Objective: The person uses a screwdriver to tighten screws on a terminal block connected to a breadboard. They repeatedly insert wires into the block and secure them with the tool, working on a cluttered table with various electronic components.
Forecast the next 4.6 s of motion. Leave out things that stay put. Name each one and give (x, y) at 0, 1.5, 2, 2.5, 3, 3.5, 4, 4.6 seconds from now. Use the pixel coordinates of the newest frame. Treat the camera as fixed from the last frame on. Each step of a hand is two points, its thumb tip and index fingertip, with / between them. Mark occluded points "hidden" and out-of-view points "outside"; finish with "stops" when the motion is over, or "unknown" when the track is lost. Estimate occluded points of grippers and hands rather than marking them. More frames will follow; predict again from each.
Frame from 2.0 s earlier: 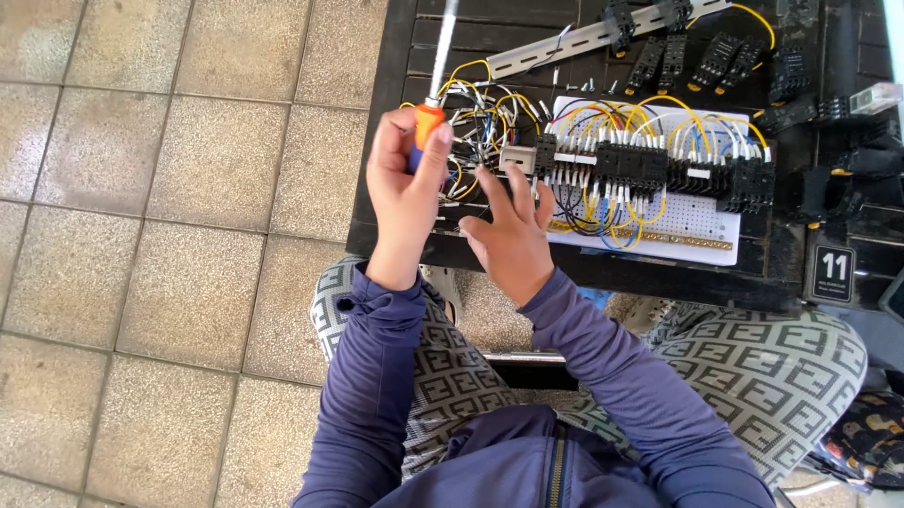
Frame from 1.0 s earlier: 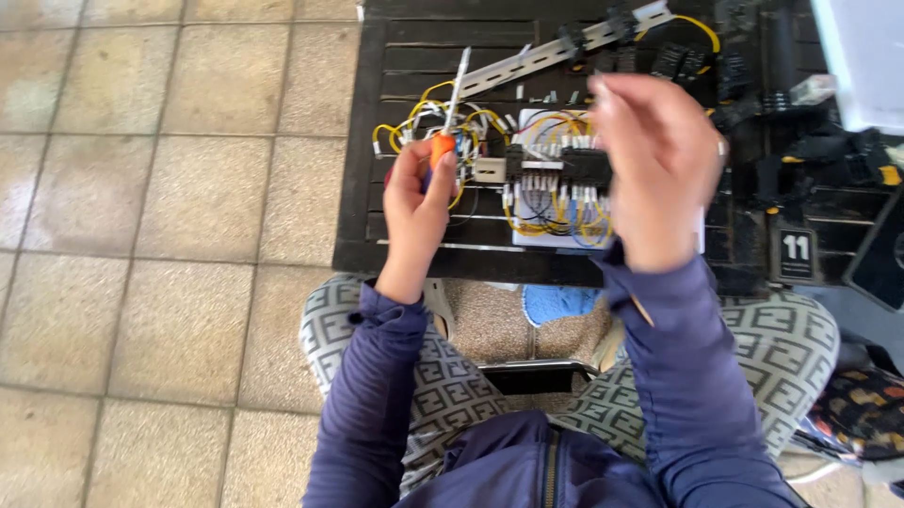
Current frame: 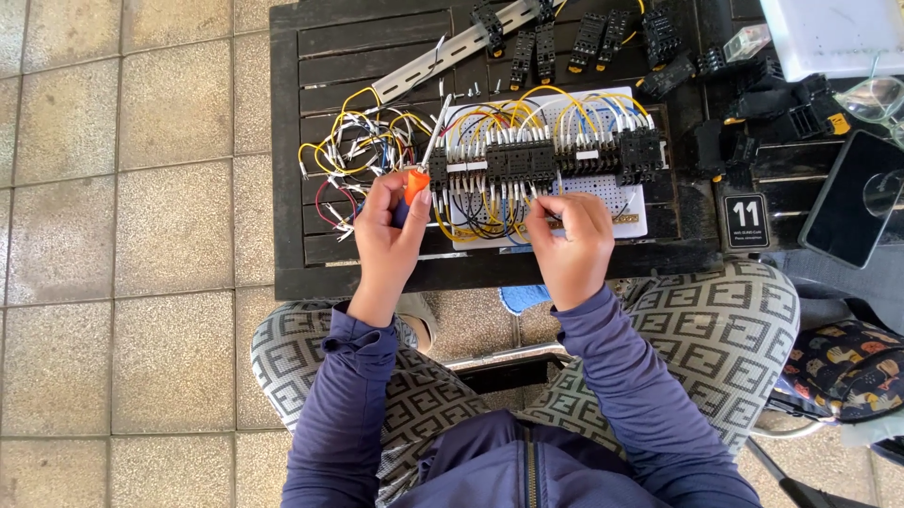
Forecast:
orange and blue screwdriver: (418, 178) (459, 188) (510, 166) (551, 137) (559, 154) (558, 154) (559, 156) (560, 148)
black wire with white ferrules: (551, 214) (548, 217) (616, 212) stops
left hand: (422, 195)/(417, 182) (431, 192)/(394, 163) (489, 157)/(460, 104) (572, 132)/(582, 75) (547, 145)/(580, 86) (583, 148)/(590, 84) (546, 135)/(579, 91) (574, 142)/(591, 99)

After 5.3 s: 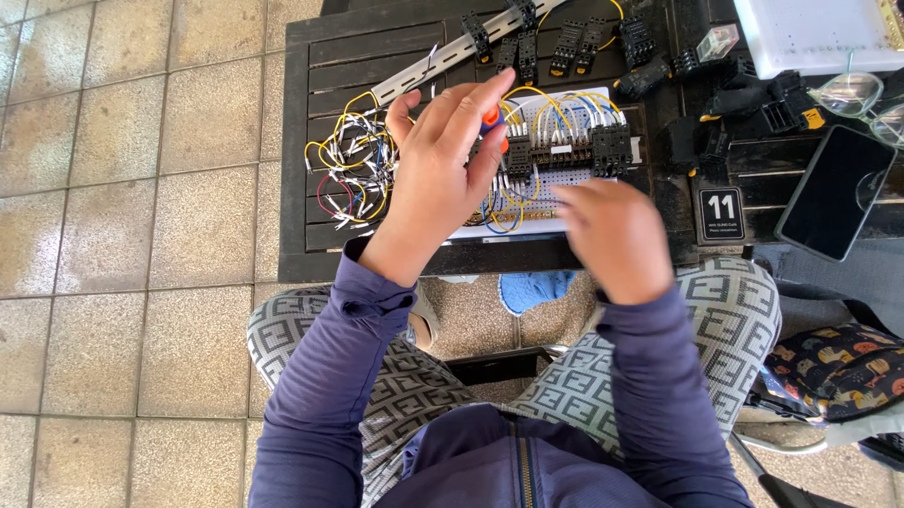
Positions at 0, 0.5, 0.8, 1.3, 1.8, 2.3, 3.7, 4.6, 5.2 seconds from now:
orange and blue screwdriver: (499, 138) (510, 138) (525, 195) (438, 255) (450, 233) (460, 227) (531, 169) hidden hidden
black wire with white ferrules: (544, 206) (561, 187) (560, 190) (560, 194) (565, 202) (568, 196) hidden hidden hidden
left hand: (496, 126)/(506, 80) (509, 137)/(507, 91) (527, 206)/(517, 200) (532, 206)/(533, 185) (540, 208)/(546, 202) (564, 208)/(554, 205) (519, 165)/(555, 119) (524, 172)/(558, 131) (528, 170)/(561, 131)
right hand: (565, 204)/(553, 187) (619, 183)/(604, 173) (601, 176)/(602, 156) (600, 175)/(638, 137) (593, 171)/(621, 130) (594, 170)/(597, 153) (572, 179)/(570, 180) stops

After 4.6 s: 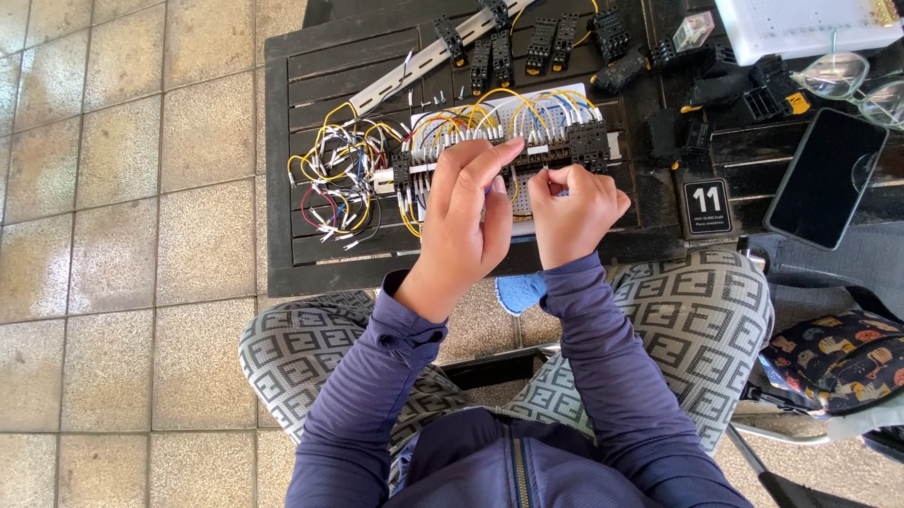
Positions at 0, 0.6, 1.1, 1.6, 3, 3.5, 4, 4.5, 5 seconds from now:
orange and blue screwdriver: hidden hidden (513, 146) (532, 128) (551, 126) (558, 115) (439, 110) (247, 168) (236, 168)
left hand: (489, 180)/(516, 138) (494, 177)/(520, 138) (534, 145)/(527, 103) (552, 124)/(549, 86) (559, 104)/(573, 43) (561, 119)/(589, 54) (449, 113)/(386, 58) (216, 176)/(219, 178) (202, 176)/(204, 178)
right hand: (550, 178)/(549, 181) (549, 176)/(547, 179) (553, 178)/(555, 162) (552, 180)/(562, 159) (549, 178)/(558, 160) (455, 262)/(494, 205) (475, 271)/(490, 207) (412, 239)/(394, 228) (349, 208)/(347, 208)

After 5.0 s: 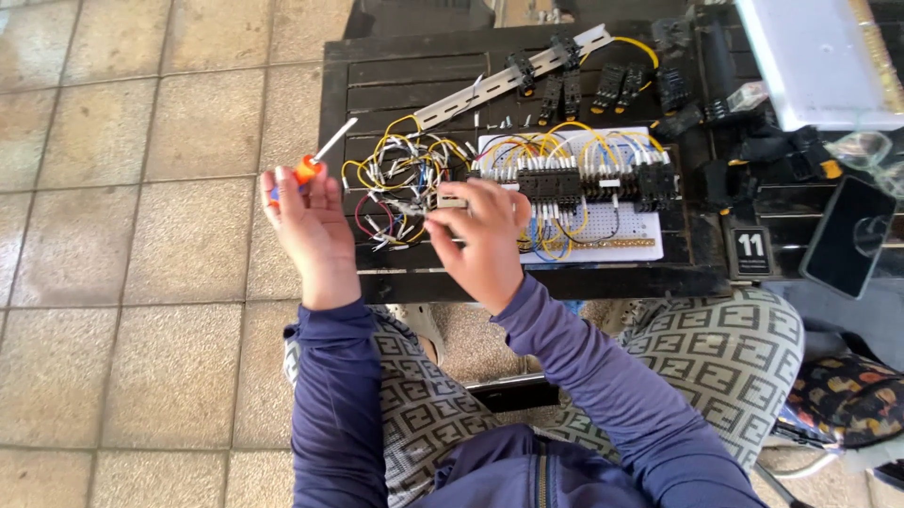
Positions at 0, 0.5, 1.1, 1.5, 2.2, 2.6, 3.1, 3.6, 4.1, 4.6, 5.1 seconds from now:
orange and blue screwdriver: (307, 168) (323, 178) (335, 183) (339, 183) (341, 184) (436, 189) (563, 173) (596, 162) (608, 154) (607, 168) (606, 166)
black wire with white ferrules: (429, 223) (587, 221) (564, 240) (563, 240) (559, 240) (560, 241) (554, 247) stops
left hand: (276, 173)/(267, 174) (294, 183)/(284, 184) (310, 186)/(297, 189) (313, 185)/(299, 187) (313, 186)/(299, 187) (403, 176)/(355, 148) (566, 165)/(545, 120) (603, 160)/(613, 110) (622, 152)/(646, 98) (598, 143)/(629, 98) (598, 157)/(636, 99)
right hand: (431, 222)/(431, 221) (600, 219)/(602, 226) (585, 229)/(579, 239) (583, 228)/(577, 238) (575, 228)/(572, 236) (573, 226)/(571, 234) stops

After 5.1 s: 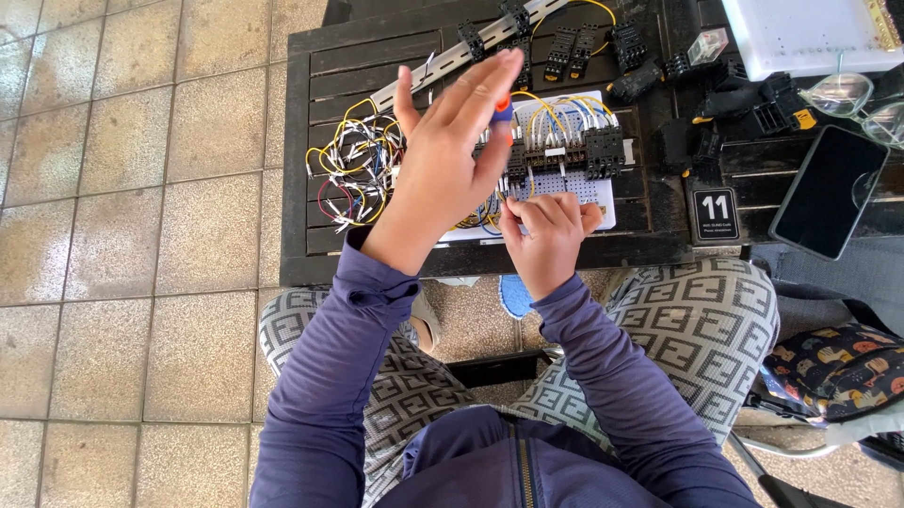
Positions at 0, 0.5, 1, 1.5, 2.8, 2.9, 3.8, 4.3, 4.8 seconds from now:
orange and blue screwdriver: (504, 133) (506, 136) (513, 128) (502, 126) (576, 127) (576, 128) (596, 125) (588, 129) (592, 135)
black wire with white ferrules: (492, 226) (492, 226) (493, 226) (501, 232) (551, 215) stops
left hand: (499, 124)/(517, 61) (509, 112)/(521, 72) (530, 134)/(509, 108) (500, 124)/(505, 71) (575, 126)/(586, 82) (576, 126)/(589, 81) (629, 117)/(608, 93) (592, 120)/(614, 55) (612, 124)/(628, 58)
right hand: (506, 200)/(510, 210) (506, 201)/(509, 210) (505, 202)/(511, 209) (548, 227)/(565, 235) (578, 186)/(577, 178) (579, 188)/(576, 184) (579, 189)/(599, 189) (582, 185)/(612, 187) (581, 184)/(613, 181)

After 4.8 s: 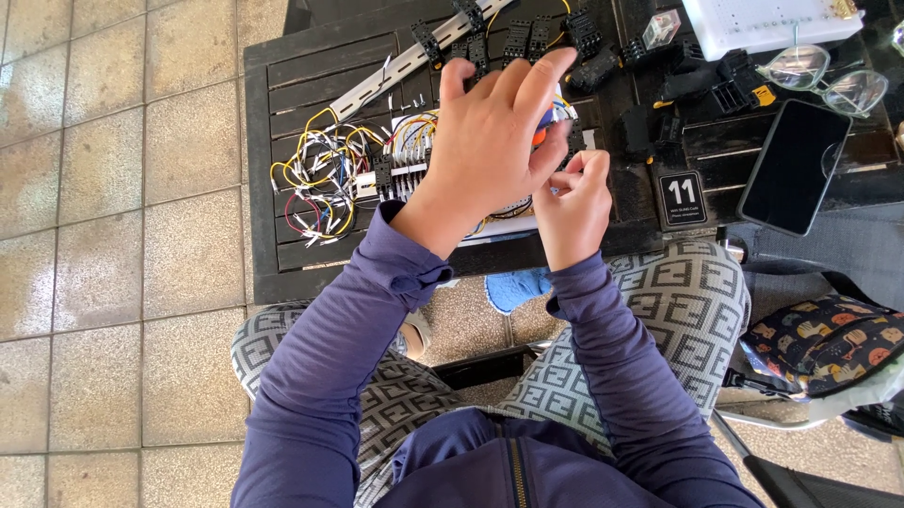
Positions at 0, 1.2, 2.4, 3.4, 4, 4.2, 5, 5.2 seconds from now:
orange and blue screwdriver: (541, 133) (540, 124) (539, 118) (544, 112) (538, 94) (552, 101) (554, 110) (549, 108)
left hand: (561, 121)/(566, 53) (563, 106)/(547, 85) (537, 125)/(566, 64) (533, 115)/(569, 56) (561, 108)/(578, 78) (538, 103)/(566, 47) (548, 109)/(581, 60) (541, 104)/(575, 65)
right hand: (544, 180)/(575, 175) (541, 186)/(568, 176) (541, 176)/(564, 156) stops

